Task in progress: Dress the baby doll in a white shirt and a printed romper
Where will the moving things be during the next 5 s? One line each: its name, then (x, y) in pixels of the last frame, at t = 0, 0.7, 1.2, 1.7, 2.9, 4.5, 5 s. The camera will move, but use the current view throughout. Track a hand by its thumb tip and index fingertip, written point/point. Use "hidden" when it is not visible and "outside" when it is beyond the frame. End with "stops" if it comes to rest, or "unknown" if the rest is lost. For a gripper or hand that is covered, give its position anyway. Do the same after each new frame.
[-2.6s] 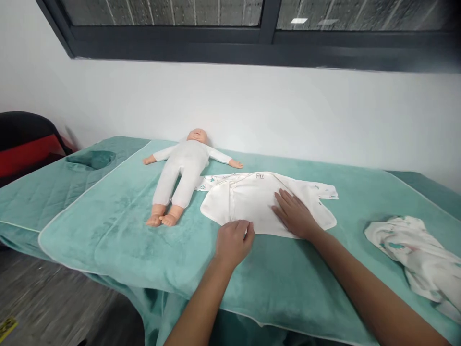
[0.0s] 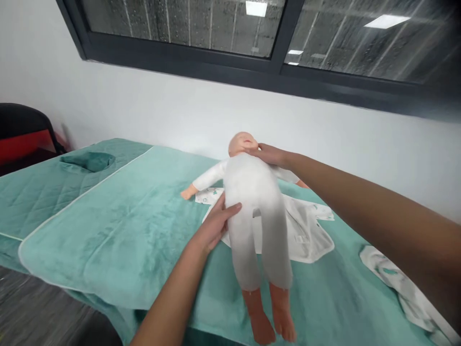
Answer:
baby doll: (254, 192) (278, 217) (275, 213) (273, 212) (276, 211) (269, 210) (258, 208)
white long-sleeved baby shirt: (297, 223) (297, 223) (245, 218) (248, 215) (276, 208) (304, 229) (318, 211)
left hand: (243, 204)/(239, 188) (266, 217)/(265, 210) (235, 197)/(228, 192) (220, 184)/(217, 189) (263, 183)/(261, 186) (309, 201)/(312, 197) (296, 199)/(294, 193)
right hand: (246, 150)/(246, 151) (252, 185)/(250, 177) (239, 184)/(239, 181) (235, 192)/(240, 193) (297, 195)/(295, 195) (300, 205)/(305, 208) (340, 191)/(313, 195)

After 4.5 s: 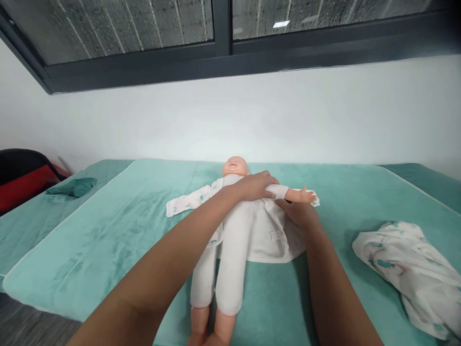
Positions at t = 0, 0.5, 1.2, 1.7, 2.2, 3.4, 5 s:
white long-sleeved baby shirt: (268, 231) (269, 213) (233, 216) (219, 222) (208, 230) (223, 222) (231, 201)
left hand: (275, 197)/(280, 190) (266, 195)/(262, 190) (234, 177)/(236, 179) (228, 218)/(226, 215) (227, 240)/(235, 227) (171, 209)/(175, 207) (187, 201)/(188, 190)
right hand: (278, 199)/(286, 201) (309, 179)/(287, 186) (260, 219)/(244, 200) (250, 218)/(256, 219) (267, 257)/(269, 255) (279, 224)/(280, 219) (285, 196)/(287, 192)

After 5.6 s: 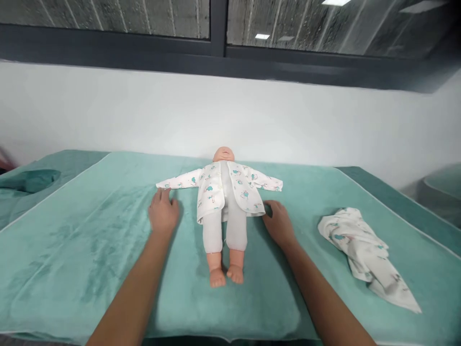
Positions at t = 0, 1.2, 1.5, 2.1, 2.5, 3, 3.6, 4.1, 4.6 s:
printed romper pants: (364, 250) (245, 242) (195, 287) (215, 290) (238, 311) (221, 339) (232, 293) (226, 293) (223, 325)
right hand: (265, 211)/(264, 204) (271, 256)/(254, 264) (244, 327)/(236, 313) (252, 313)/(268, 261) unknown

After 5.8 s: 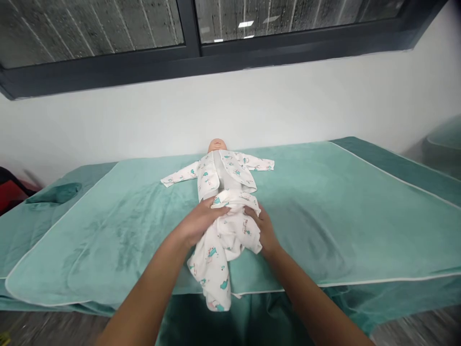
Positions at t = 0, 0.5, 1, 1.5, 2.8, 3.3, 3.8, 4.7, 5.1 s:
printed romper pants: (225, 238) (225, 211) (218, 212) (218, 204) (214, 209) (221, 222) (223, 242) (216, 224) (212, 224)
left hand: (235, 207)/(234, 201) (237, 183)/(234, 182) (219, 182)/(217, 182) (213, 183)/(209, 188) (212, 181)/(211, 184) (206, 212)/(210, 212) (204, 244)/(201, 248) (194, 208)/(193, 209) (193, 197)/(195, 194)
right hand: (243, 208)/(239, 199) (245, 188)/(241, 187) (220, 189)/(222, 189) (218, 181)/(220, 183) (214, 206)/(208, 206) (214, 206)/(212, 209) (216, 218)/(216, 219) (213, 204)/(213, 207) (212, 209)/(214, 208)

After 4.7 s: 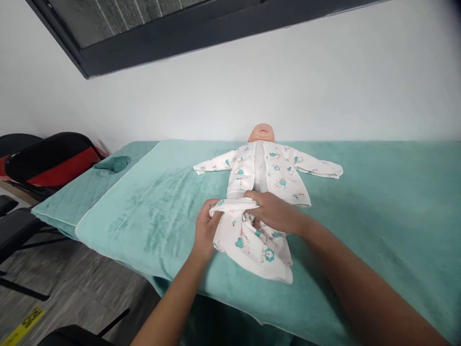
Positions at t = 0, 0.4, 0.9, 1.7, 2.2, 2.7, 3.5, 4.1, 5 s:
baby doll: (260, 179) (260, 179) (260, 179) (260, 179) (260, 179) (260, 179) (260, 179) (260, 179) (255, 169)
white long-sleeved baby shirt: (268, 171) (268, 171) (268, 171) (260, 161) (260, 161) (259, 161) (254, 149) stops
printed romper pants: (251, 238) (244, 235) (246, 219) (254, 224) (254, 224) (254, 224) (252, 224) (251, 224) (254, 203)
left hand: (225, 208)/(223, 208) (224, 192)/(228, 190) (230, 176)/(235, 175) (232, 182)/(229, 181) (253, 195)/(246, 186) (241, 177)/(238, 182) (229, 199)/(231, 199) (230, 208)/(227, 204) (237, 157)/(232, 160)
right hand: (248, 209)/(248, 213) (245, 214)/(249, 214) (251, 203)/(250, 201) (268, 178)/(275, 169) (266, 180)/(275, 172) (270, 178)/(274, 166) (282, 215)/(282, 214) (281, 217)/(289, 219) (283, 162)/(280, 162)

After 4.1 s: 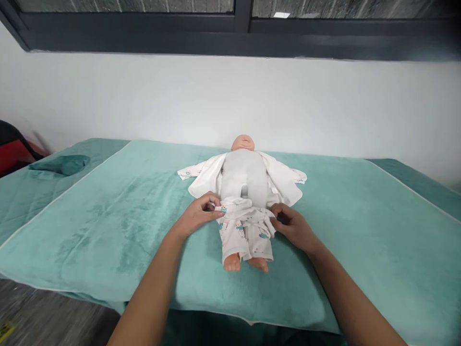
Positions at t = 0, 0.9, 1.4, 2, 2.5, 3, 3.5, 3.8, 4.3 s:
printed romper pants: (245, 227) (243, 207) (243, 211) (245, 213) (245, 211) (247, 209) (248, 211) (246, 211) (250, 207)
left hand: (223, 213)/(219, 210) (225, 163)/(221, 166) (226, 171)/(223, 180) (230, 171)/(232, 177) (228, 169)/(233, 173) (229, 168)/(232, 172) (227, 170)/(228, 168) (231, 169)/(227, 171) (224, 163)/(221, 168)
right hand: (269, 218)/(275, 220) (266, 170)/(263, 169) (263, 179)/(265, 181) (265, 178)/(267, 181) (264, 177)/(259, 175) (262, 175)/(260, 169) (268, 171)/(267, 170) (260, 173)/(264, 173) (252, 154)/(257, 157)

